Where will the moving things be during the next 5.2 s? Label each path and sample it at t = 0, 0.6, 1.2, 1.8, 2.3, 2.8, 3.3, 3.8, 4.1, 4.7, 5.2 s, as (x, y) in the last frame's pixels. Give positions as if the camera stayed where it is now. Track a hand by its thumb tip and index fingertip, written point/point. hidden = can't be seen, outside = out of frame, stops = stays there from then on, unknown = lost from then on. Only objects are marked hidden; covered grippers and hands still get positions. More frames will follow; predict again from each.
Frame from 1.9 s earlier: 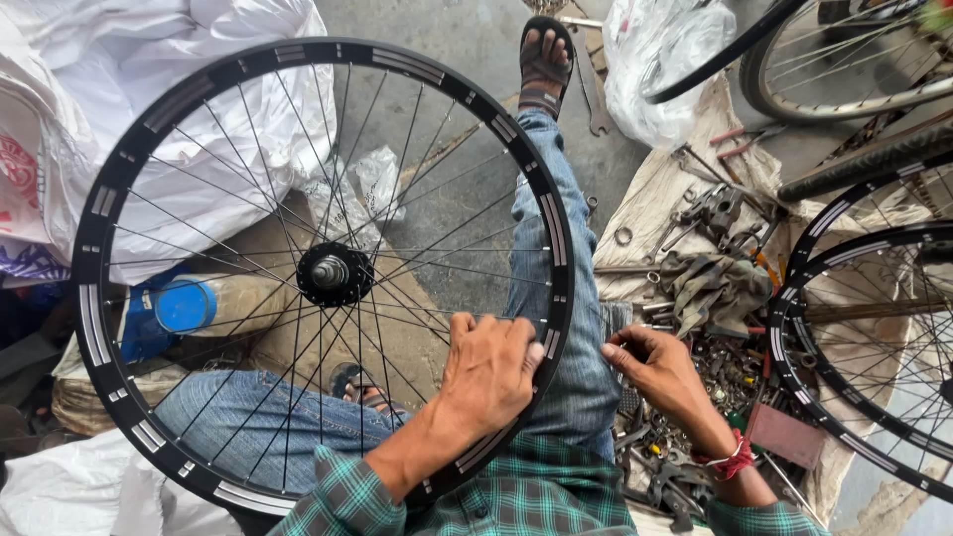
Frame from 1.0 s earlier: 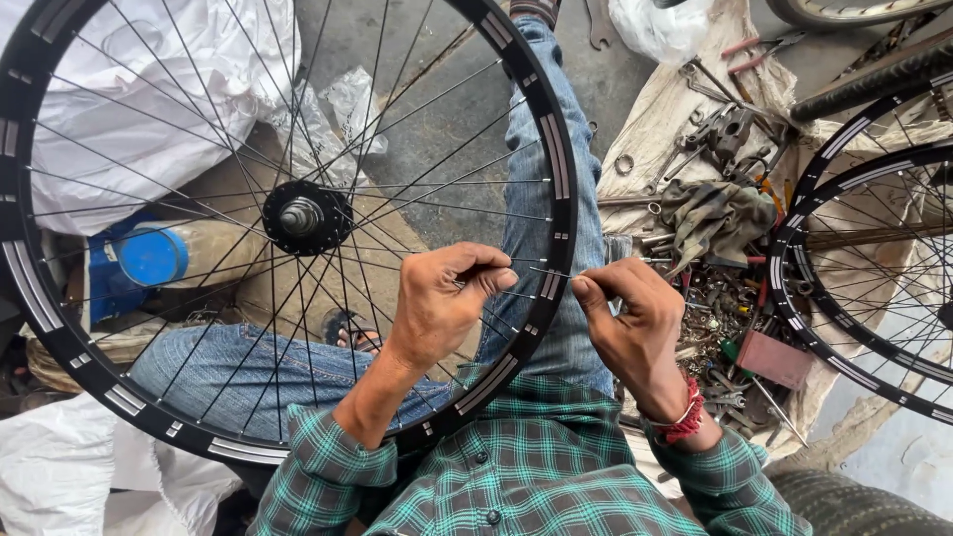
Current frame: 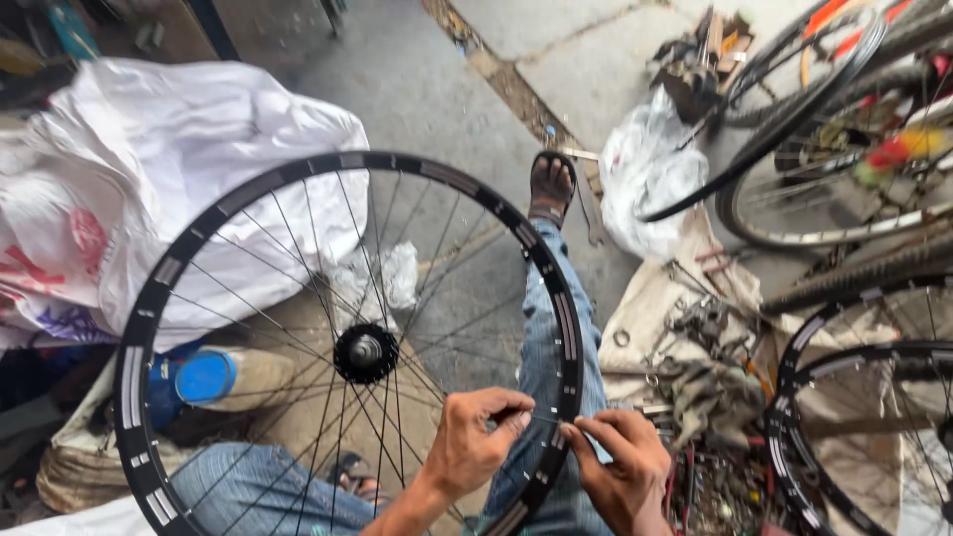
black spoked bicycle wheel with white rim markings: (365, 353) (361, 358) (366, 356) (369, 356) (373, 345) (343, 328) (358, 336) (351, 334) (352, 332) (354, 328) (364, 326)
thin spoke-like nipple driver tool: (569, 424) (572, 426) (567, 430) hidden hidden hidden hidden hidden (567, 465) stops
left hand: (523, 414)/(530, 403) (520, 419)/(531, 411) (529, 405)/(509, 425) (529, 433)/(538, 455) (477, 400)/(494, 411) (495, 446)/(504, 433) (506, 430)/(511, 438) (506, 422)/(506, 428) (508, 423)/(508, 426) (513, 416)/(510, 420) (519, 430)/(533, 398)
right hand: (570, 428)/(583, 420) (564, 430)/(579, 416) (564, 429)/(580, 427) (574, 432)/(568, 401) (549, 313)/(573, 300) (520, 272)/(527, 254) (529, 259)/(543, 233) (600, 467)/(604, 469) (578, 479)/(582, 468) (566, 459)/(568, 448) (569, 462)/(576, 460)

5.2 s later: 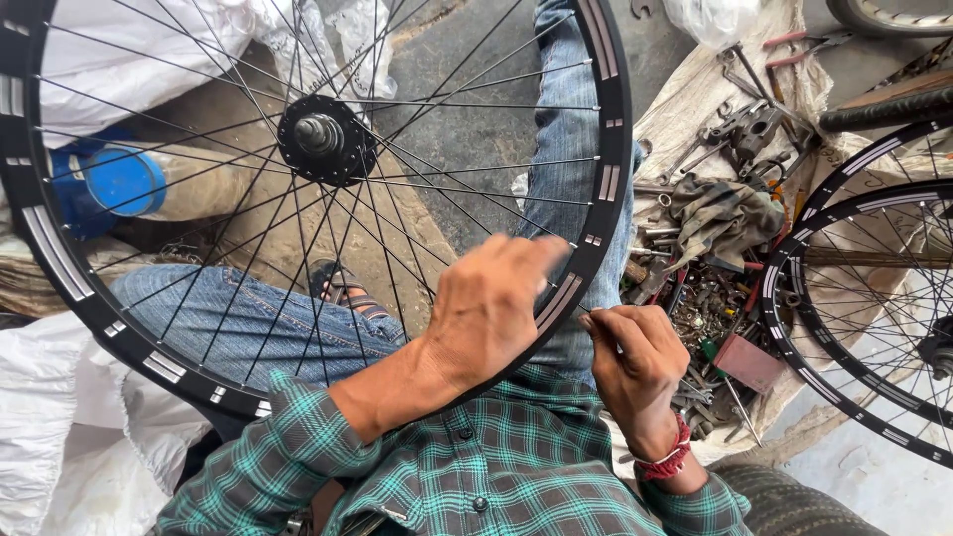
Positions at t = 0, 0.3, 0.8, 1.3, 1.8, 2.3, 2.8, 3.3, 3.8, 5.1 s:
black spoked bicycle wheel with white rim markings: (325, 140) (310, 144) (328, 160) (331, 162) (335, 165) (334, 160) (336, 159) (330, 163) (335, 166) (324, 171)
left hand: (534, 283)/(557, 247) (541, 282)/(556, 253) (547, 286)/(559, 251) (548, 297)/(572, 262) (547, 294)/(566, 268) (551, 288)/(566, 256) (552, 287)/(566, 251) (547, 291)/(570, 254) (544, 292)/(569, 256) (542, 287)/(560, 270)
right hand: (586, 317)/(597, 316) (587, 319)/(593, 312) (588, 319)/(597, 310) (597, 316)/(594, 304) (573, 330)/(584, 300) (574, 329)/(585, 299) (582, 328)/(590, 300) (577, 336)/(585, 306) (580, 339)/(587, 314) (576, 338)/(583, 316)

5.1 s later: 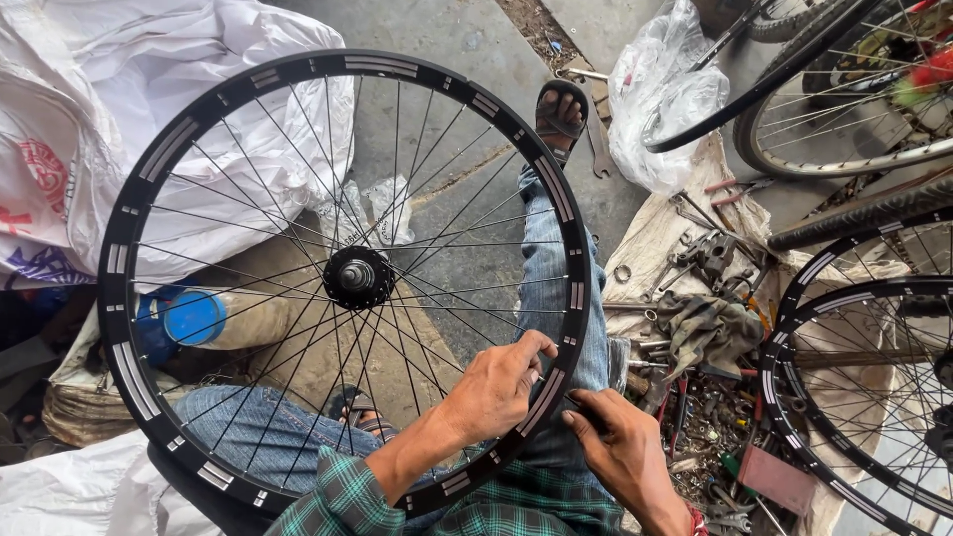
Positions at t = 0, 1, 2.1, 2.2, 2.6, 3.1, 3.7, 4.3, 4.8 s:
black spoked bicycle wheel with white rim markings: (357, 278) (359, 275) (359, 271) (359, 270) (360, 269) (360, 267) (356, 269) (345, 281) (338, 280)
thin spoke-like nipple driver tool: (569, 395) (571, 396) (578, 398) (580, 402) (588, 402) (602, 401) hidden hidden hidden
left hand: (534, 367)/(548, 351) (539, 369)/(549, 353) (542, 362)/(548, 347) (543, 361)/(548, 346) (542, 361)/(548, 344) (539, 363)/(547, 346) (546, 363)/(544, 341) (527, 369)/(518, 360) (517, 366)/(513, 356)
right hand: (569, 414)/(574, 394) (578, 411)/(575, 390) (583, 409)/(592, 407) (584, 411)/(594, 410) (588, 420)/(613, 416) (598, 403)/(613, 418) (623, 333)/(612, 326) (597, 266)/(595, 270) (630, 317)/(634, 305)

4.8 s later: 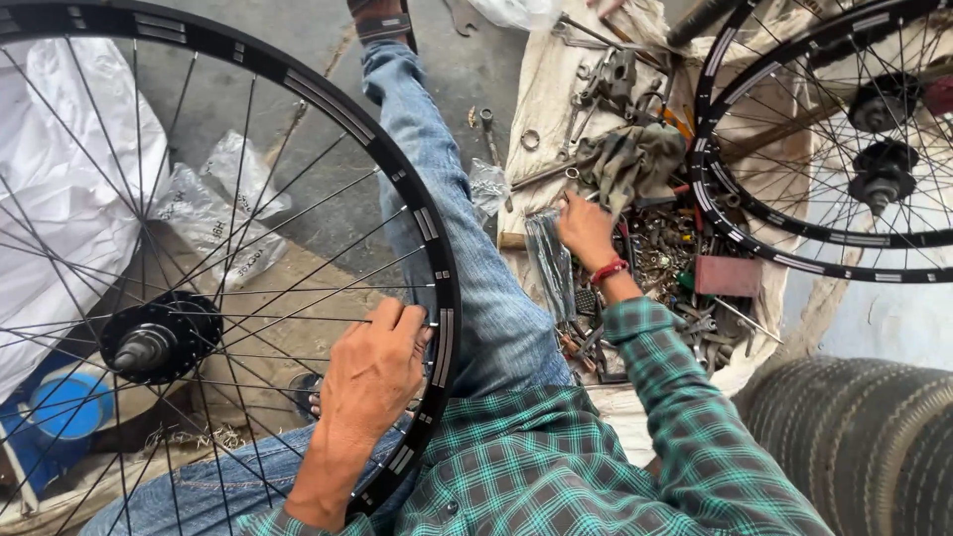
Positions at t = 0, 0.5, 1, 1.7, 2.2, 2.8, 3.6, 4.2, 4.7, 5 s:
black spoked bicycle wheel with white rim markings: (161, 337) (182, 328) (169, 321) (179, 305) (191, 302) (192, 300) (182, 294) (111, 376) (194, 296) (166, 272)
left hand: (427, 330)/(419, 321) (433, 335)/(431, 310) (361, 313)/(363, 295) (170, 290)/(106, 280) (178, 283)/(138, 265) (175, 286)/(139, 269) (177, 278)/(149, 279) (141, 358)/outside (262, 339)/(116, 280) (206, 321)/(150, 294)
right hand: (563, 205)/(564, 191) (578, 301)/(550, 283) (497, 140)/(490, 137) (217, 32)/(246, 28) (244, 38)/(272, 41) (254, 34)/(287, 45) (244, 88)/(245, 29) (180, 372)/(41, 293) (246, 275)/(144, 236) (193, 243)/(113, 234)

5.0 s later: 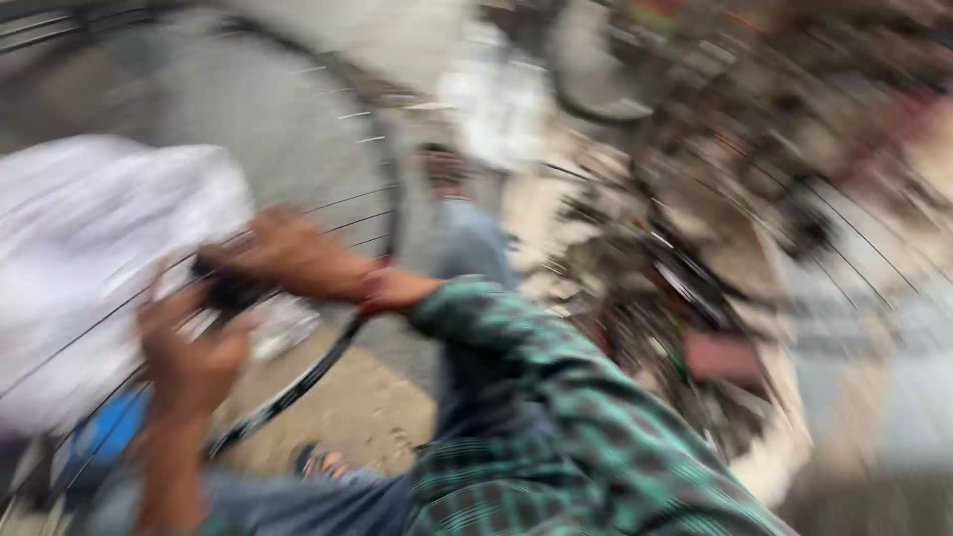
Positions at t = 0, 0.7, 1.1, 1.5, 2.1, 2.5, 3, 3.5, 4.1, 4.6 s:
black spoked bicycle wheel with white rim markings: (226, 283) (285, 276) (264, 293) (275, 296) (283, 283) (284, 284) (238, 288) (227, 271) (246, 253) (248, 256)
left hand: (244, 321)/(213, 296) (57, 261)/outside (78, 265)/outside (144, 272)/(103, 223) (218, 276)/(153, 236) (255, 291)/(208, 252) (190, 266)/(157, 229) (134, 271)/(96, 214) (141, 271)/(127, 232) (258, 248)/(188, 211)
right hand: (246, 269)/(202, 252) (305, 278)/(260, 270) (315, 274)/(272, 267) (312, 285)/(265, 265) (325, 265)/(289, 260) (334, 267)/(317, 268) (321, 250)/(280, 241) (154, 238)/(149, 228) (157, 232)/(148, 233) (233, 196)/(223, 195)

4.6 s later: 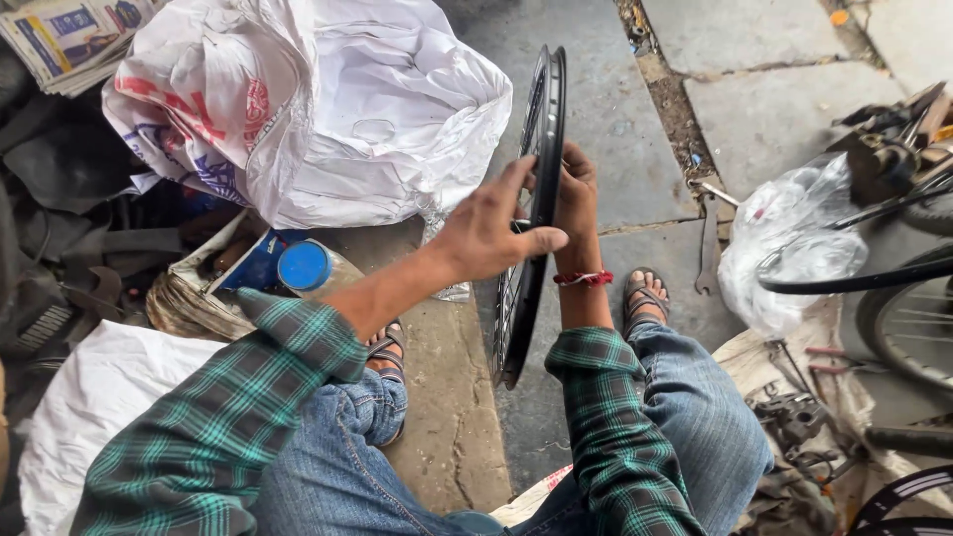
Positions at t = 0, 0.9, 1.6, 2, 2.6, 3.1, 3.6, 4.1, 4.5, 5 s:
black spoked bicycle wheel with white rim markings: (529, 220) (501, 207) (505, 205) (506, 210) (496, 212) (499, 212) (502, 210) (497, 206) (509, 206) (500, 229)
left hand: (562, 241)/(532, 154) (435, 193)/(446, 141) (439, 197)/(445, 150) (451, 206)/(455, 159) (412, 220)/(433, 120) (416, 228)/(442, 122) (419, 241)/(422, 127) (410, 248)/(414, 148) (421, 255)/(432, 142) (466, 234)/(489, 150)
right hand: (556, 154)/(548, 146) (489, 156)/(478, 151) (484, 150)/(480, 142) (487, 158)/(487, 155) (456, 177)/(465, 166) (434, 177)/(436, 165) (448, 167)/(459, 163) (424, 195)/(424, 184) (445, 187)/(451, 184) (523, 166)/(528, 171)

